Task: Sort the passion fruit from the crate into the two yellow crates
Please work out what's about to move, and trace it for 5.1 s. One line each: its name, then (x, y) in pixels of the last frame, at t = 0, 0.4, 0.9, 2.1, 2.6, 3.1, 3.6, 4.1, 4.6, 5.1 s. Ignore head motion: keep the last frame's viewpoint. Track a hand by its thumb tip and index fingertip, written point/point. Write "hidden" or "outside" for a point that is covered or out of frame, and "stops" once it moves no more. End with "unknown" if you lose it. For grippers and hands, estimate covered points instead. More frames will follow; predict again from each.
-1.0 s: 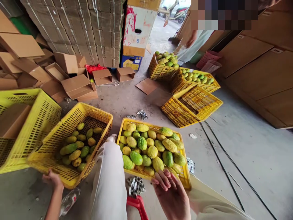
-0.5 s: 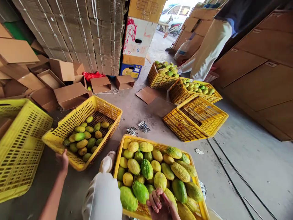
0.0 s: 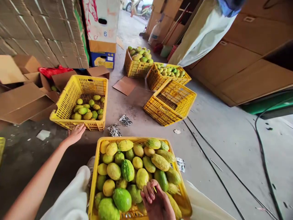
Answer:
yellow crate partly filled with fruit: (82, 103) (86, 101) (91, 100) (89, 112) stops
empty yellow crate: (170, 102) (170, 102) (173, 101) (135, 112) stops
yellow crate full of fruit: (136, 180) (136, 180) (136, 180) (136, 180) (136, 180) (136, 180) (136, 180) (133, 171) (124, 175) (123, 179)
bumpy light-green fruit: (108, 210) (108, 210) (108, 210) (108, 210) (108, 210) (108, 210) (108, 210) (108, 210) (108, 210) outside
left hand: (84, 127)/(84, 126) (89, 122)/(88, 121) (98, 122)/(96, 124) (105, 148)/(101, 136) (100, 187)/(98, 164) (71, 193)/(65, 166) unknown
right hand: (158, 185)/(154, 188) (162, 180)/(158, 182) (165, 107)/(168, 104) (143, 128)/(140, 121) (191, 179)/(184, 170) (182, 175)/(176, 169) outside/(140, 213) (117, 219)/(112, 211) outside outside

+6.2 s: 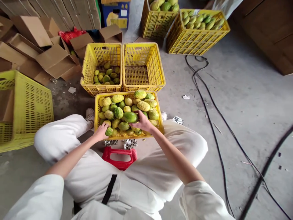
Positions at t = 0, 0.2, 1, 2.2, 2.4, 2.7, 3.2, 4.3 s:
bumpy light-green fruit: (108, 131) (109, 127) (124, 105) (119, 104) stops
smooth green fruit: (130, 117) (133, 115) (138, 103) (142, 102) (141, 102) (140, 104) (139, 104) (137, 106)
left hand: (108, 138)/(110, 128) (112, 131)/(110, 123) (122, 98)/(123, 100) (119, 97)/(119, 99) (120, 99)/(119, 99) (121, 100)/(120, 100) stops
right hand: (129, 124)/(132, 113) (132, 121)/(134, 111) (142, 100)/(140, 100) (144, 98)/(145, 99) (143, 99)/(144, 99) (141, 101)/(143, 99) (140, 101)/(140, 100) (135, 110)/(139, 101)

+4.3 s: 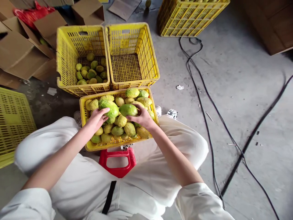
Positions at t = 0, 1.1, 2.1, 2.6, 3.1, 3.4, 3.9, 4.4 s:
bumpy light-green fruit: (109, 109) (109, 107) (106, 109) (105, 107) (106, 107) (106, 106) (104, 103) (107, 104)
left hand: (110, 109)/(107, 107) (108, 106)/(107, 107) (105, 106)/(104, 108) (104, 105)/(104, 107) (106, 106)/(104, 106) (107, 105)/(102, 105) (103, 103)/(99, 103) (105, 104)/(102, 102)
right hand: (127, 118)/(131, 105) (130, 106)/(131, 104) (125, 112)/(126, 107) (126, 115)/(129, 109) (127, 114)/(129, 107) (131, 111)/(131, 103) (132, 111)/(130, 103) (135, 108)/(131, 103)

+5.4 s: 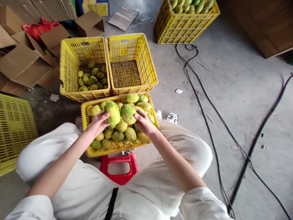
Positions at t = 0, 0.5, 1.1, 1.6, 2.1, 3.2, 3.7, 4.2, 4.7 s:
left hand: (110, 113)/(106, 112) (110, 113)/(106, 112) (110, 112)/(107, 112) (112, 114)/(109, 113) (111, 115)/(107, 113) (113, 116)/(111, 114) (113, 117)/(113, 110) (113, 117)/(111, 115) (113, 116)/(113, 112)

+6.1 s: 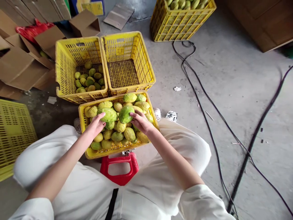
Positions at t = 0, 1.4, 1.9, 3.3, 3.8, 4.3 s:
bumpy light-green fruit: (107, 115) hidden (97, 116) (100, 114) (101, 113) (96, 108)
smooth green fruit: hidden (83, 121) (92, 119) (103, 111) (100, 111) (102, 112)
right hand: (129, 113)/(131, 111) (126, 111)/(124, 112) (127, 114)/(127, 114) (130, 112)/(133, 110) (130, 113)/(130, 109) (132, 111)/(130, 110)

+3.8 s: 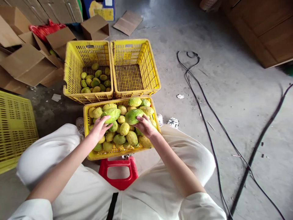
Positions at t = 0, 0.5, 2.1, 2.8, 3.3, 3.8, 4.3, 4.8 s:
bumpy light-green fruit: (110, 115) (108, 110) (98, 116) (96, 125) (79, 104) (31, 82) stops
smooth green fruit: (134, 117) (139, 118) hidden (127, 78) stops
left hand: (111, 116)/(105, 118) (102, 110)/(102, 109) (98, 109)/(103, 113) (98, 115)/(101, 119) (75, 100)/(86, 102) unknown

